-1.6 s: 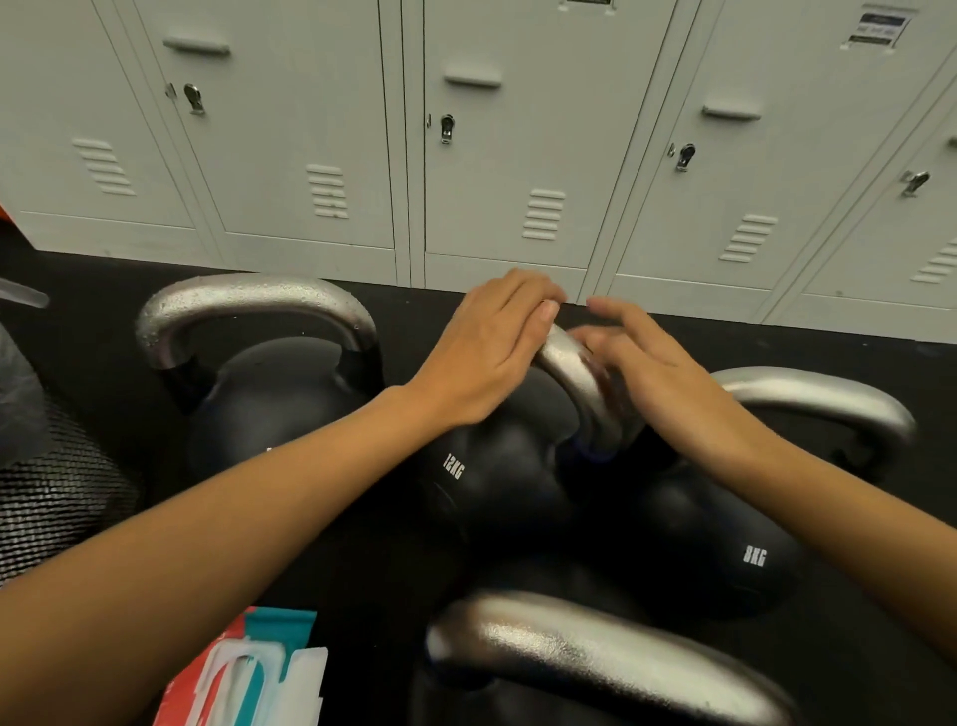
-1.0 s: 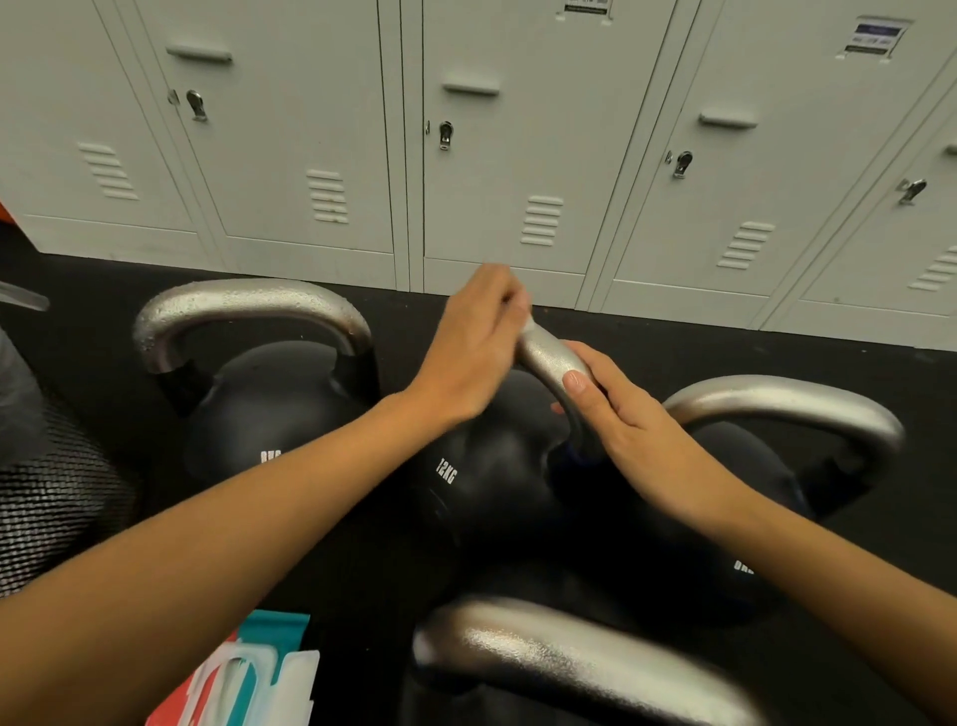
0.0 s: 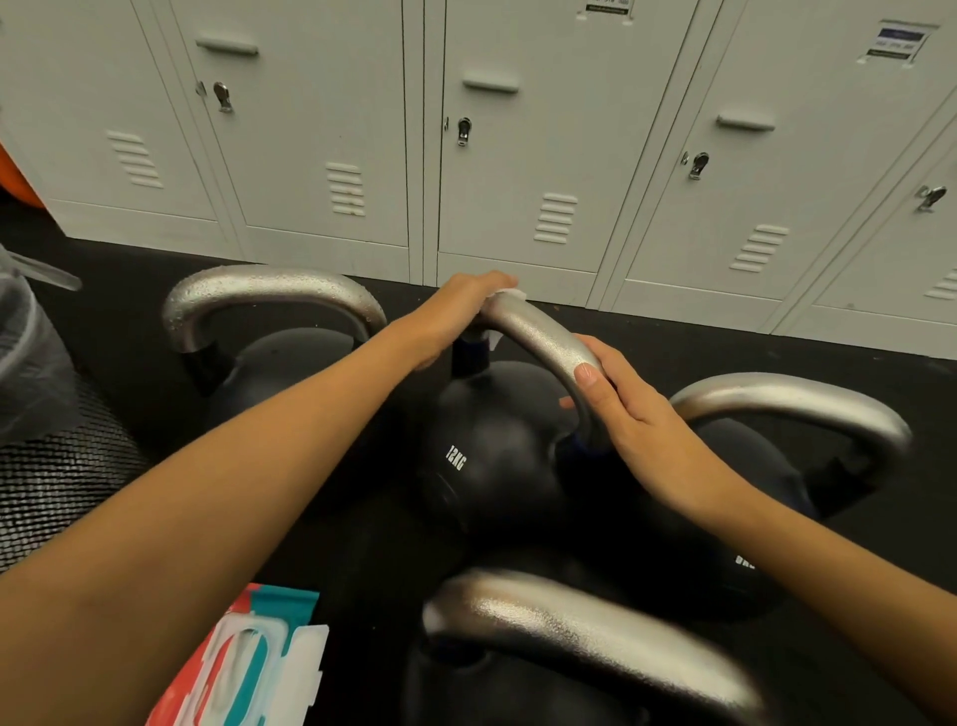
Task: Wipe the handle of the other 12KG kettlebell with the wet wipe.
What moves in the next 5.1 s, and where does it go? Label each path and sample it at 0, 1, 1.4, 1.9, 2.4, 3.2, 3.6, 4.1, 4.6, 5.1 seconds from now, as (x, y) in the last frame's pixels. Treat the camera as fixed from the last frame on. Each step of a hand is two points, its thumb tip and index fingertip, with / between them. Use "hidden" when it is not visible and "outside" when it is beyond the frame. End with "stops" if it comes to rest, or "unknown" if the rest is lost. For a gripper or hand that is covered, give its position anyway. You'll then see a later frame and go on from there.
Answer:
white wet wipe: (505, 298) (490, 295) (542, 306) (494, 286) (498, 290) (584, 345) (543, 308) (620, 388) (556, 359) (505, 305)
left hand: (515, 274)/(516, 301) (478, 286)/(501, 309) (517, 287)/(534, 306) (476, 287)/(503, 281) (477, 288)/(503, 306) (560, 326)/(573, 329) (522, 288)/(543, 306) (622, 391)/(627, 338) (502, 404)/(480, 363) (507, 416)/(507, 377)
right hand: (580, 366)/(556, 331) (580, 366)/(562, 332) (582, 366)/(560, 330) (585, 368)/(562, 332) (586, 368)/(562, 332) (620, 341)/(579, 339) (616, 344)/(563, 350) (667, 335)/(636, 309) (586, 352)/(568, 319) (520, 310)/(509, 288)

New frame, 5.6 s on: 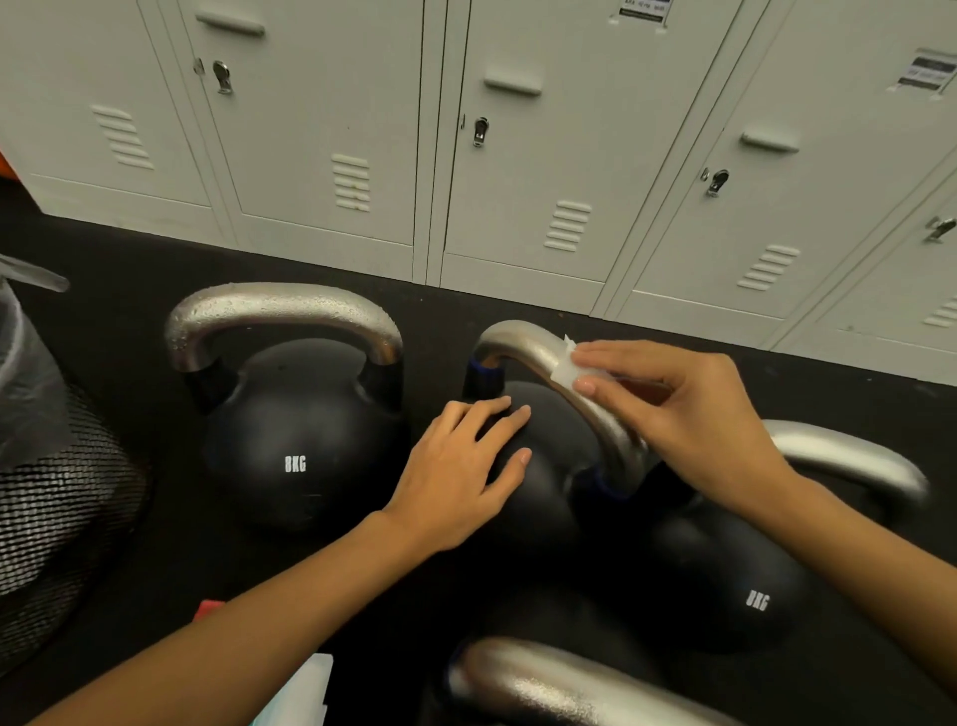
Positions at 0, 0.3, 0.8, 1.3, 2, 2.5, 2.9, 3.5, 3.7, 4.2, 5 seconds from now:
white wet wipe: (570, 368) (536, 330) (484, 326) (475, 344) (480, 355) (548, 376) (547, 342) (623, 418) (616, 421) (604, 409) (625, 471)
left hand: (524, 449)/(523, 404) (536, 443)/(523, 407) (540, 448)/(520, 409) stops
right hand: (582, 388)/(572, 350) (551, 331)/(533, 326) (491, 311)/(482, 333) (472, 334)/(469, 349) (475, 354)/(461, 366) (546, 336)/(523, 349) (551, 325)/(525, 340) (615, 436)/(614, 371) (605, 454)/(600, 383) (614, 404)/(603, 356) (629, 501)/(600, 458)

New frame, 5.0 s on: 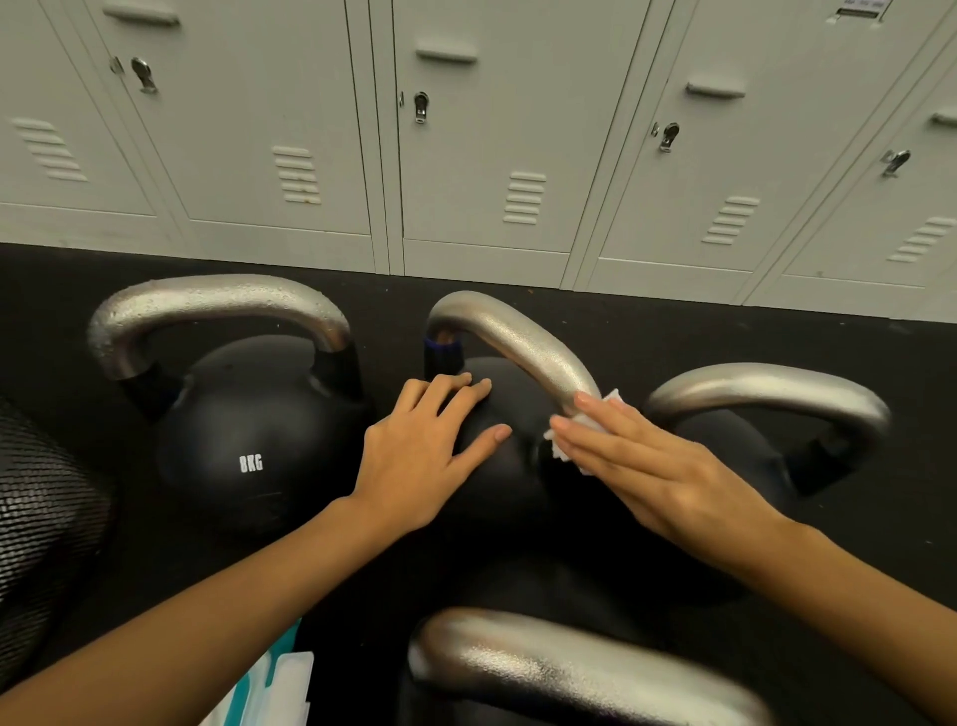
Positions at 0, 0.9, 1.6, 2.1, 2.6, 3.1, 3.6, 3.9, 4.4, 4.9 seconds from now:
white wet wipe: (583, 431) (610, 438) (583, 394) (578, 394) (503, 305) (552, 400) (539, 390) (528, 386) (576, 380) (424, 324)
left hand: (502, 424)/(482, 382) (502, 426)/(484, 380) (517, 478)/(529, 403) (519, 478)/(527, 405) (518, 478)/(528, 404) (478, 360)/(440, 286) (473, 374)/(432, 303) (467, 380)/(429, 305) (455, 373)/(427, 302) (404, 410)/(403, 359)
right hand: (590, 461)/(558, 422) (611, 406)/(565, 382) (587, 336)/(530, 392) (573, 399)/(564, 332) (503, 309)/(489, 291) (583, 339)/(528, 406) (572, 318)/(534, 400) (533, 291)/(506, 369) (577, 421)/(566, 356) (432, 321)/(426, 322)

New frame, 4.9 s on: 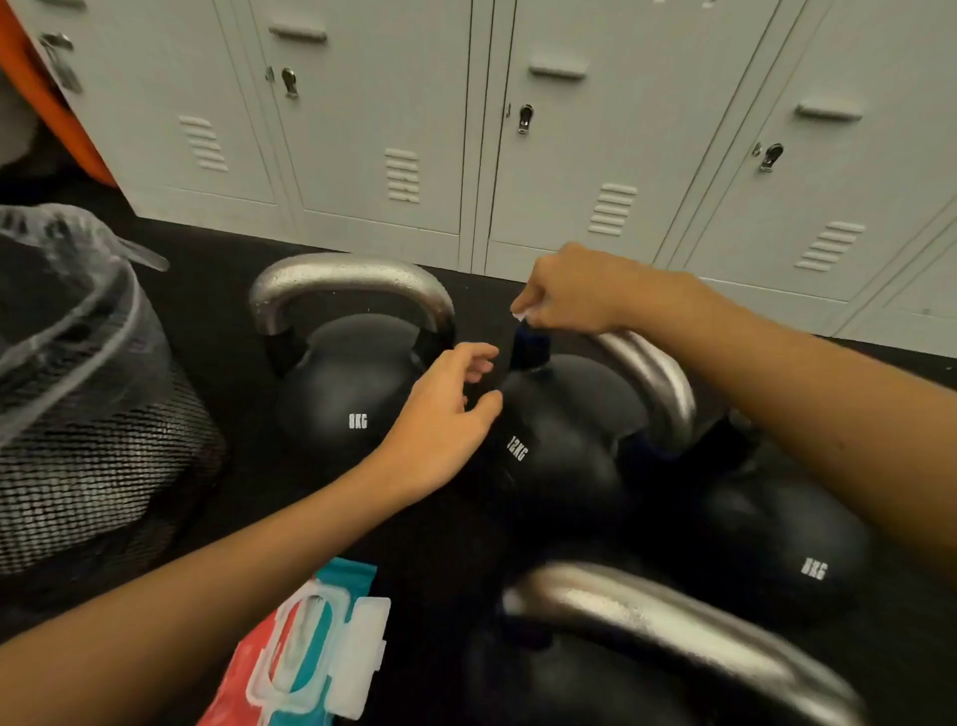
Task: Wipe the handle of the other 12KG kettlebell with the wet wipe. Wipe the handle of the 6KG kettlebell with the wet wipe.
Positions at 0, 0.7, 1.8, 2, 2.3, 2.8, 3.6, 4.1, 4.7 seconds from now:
white wet wipe: (520, 316) (511, 327) (518, 288) (470, 271) (457, 296) (441, 306) (424, 324) (424, 329) (429, 332)
left hand: (498, 390)/(501, 345) (466, 450)/(475, 409) (390, 388)/(405, 365) (380, 377)/(396, 358) (373, 381)/(386, 358) (365, 394)/(375, 363) (363, 392)/(378, 364) (361, 395)/(377, 362) (363, 393)/(357, 314)
right hand: (530, 313)/(521, 314) (512, 322)/(518, 337) (482, 290)/(500, 283) (437, 234)/(452, 253) (467, 276)/(447, 289) (478, 284)/(433, 287) (476, 315)/(427, 311) (415, 344)/(460, 318) (416, 327)/(453, 317)

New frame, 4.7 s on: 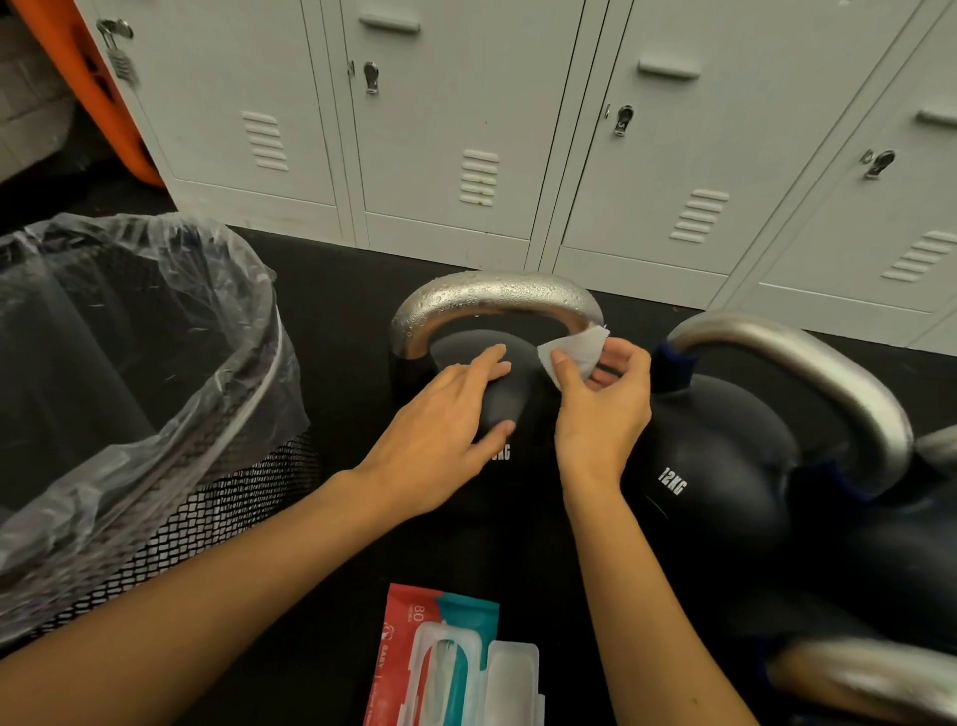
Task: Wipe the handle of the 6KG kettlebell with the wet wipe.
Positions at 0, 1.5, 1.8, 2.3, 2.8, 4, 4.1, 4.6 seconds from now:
white wet wipe: (574, 353) (545, 267) (580, 306) (578, 322) (593, 343) (562, 329) (549, 324) (561, 330)
left hand: (517, 422)/(508, 335) (438, 376)/(378, 311) (431, 375)/(386, 319) (430, 377)/(386, 321) (429, 377)/(390, 327) (428, 379)/(405, 336) stops
right hand: (561, 348)/(601, 337) (591, 221)/(534, 265) (604, 286)/(569, 319) (602, 304)/(575, 306) (612, 312)/(575, 323) (511, 245)/(548, 339) (490, 222)/(530, 332) (515, 218)/(551, 334)

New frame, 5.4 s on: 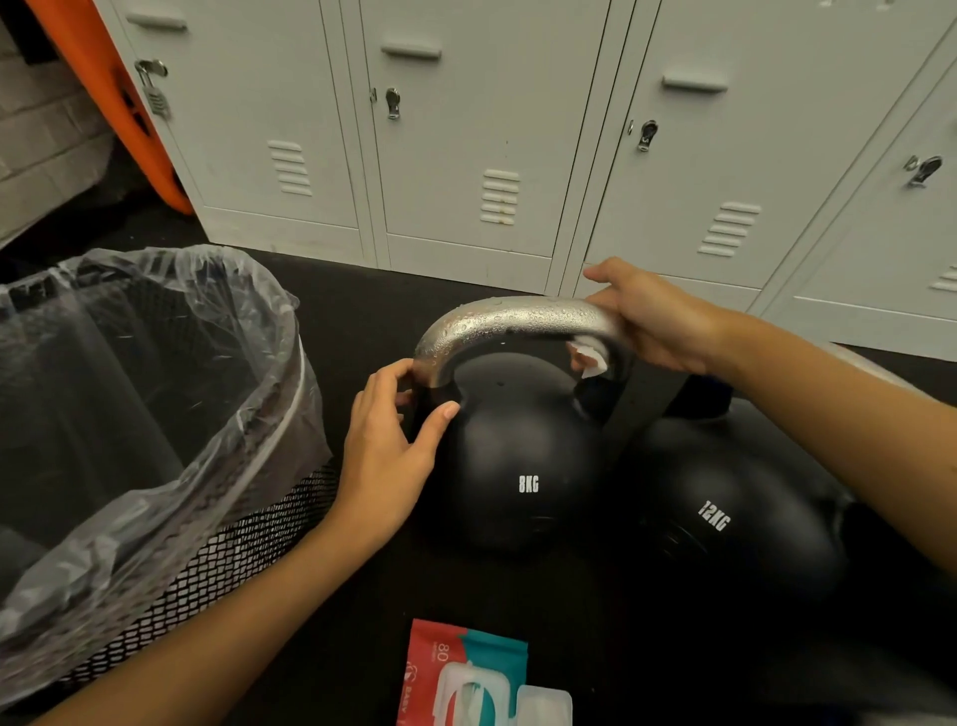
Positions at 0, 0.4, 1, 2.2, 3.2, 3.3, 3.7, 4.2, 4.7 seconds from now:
white wet wipe: (591, 358) (629, 352) (629, 357) (584, 298) (587, 298) (588, 301) (626, 363) (613, 315) (576, 301)
right hand: (577, 276)/(562, 352) (632, 332)/(596, 337) (631, 340)/(596, 344) (586, 292)/(573, 331) (598, 299)/(580, 294) (595, 306)/(585, 280) (633, 338)/(608, 326) (619, 334)/(629, 297) (591, 320)/(591, 283)

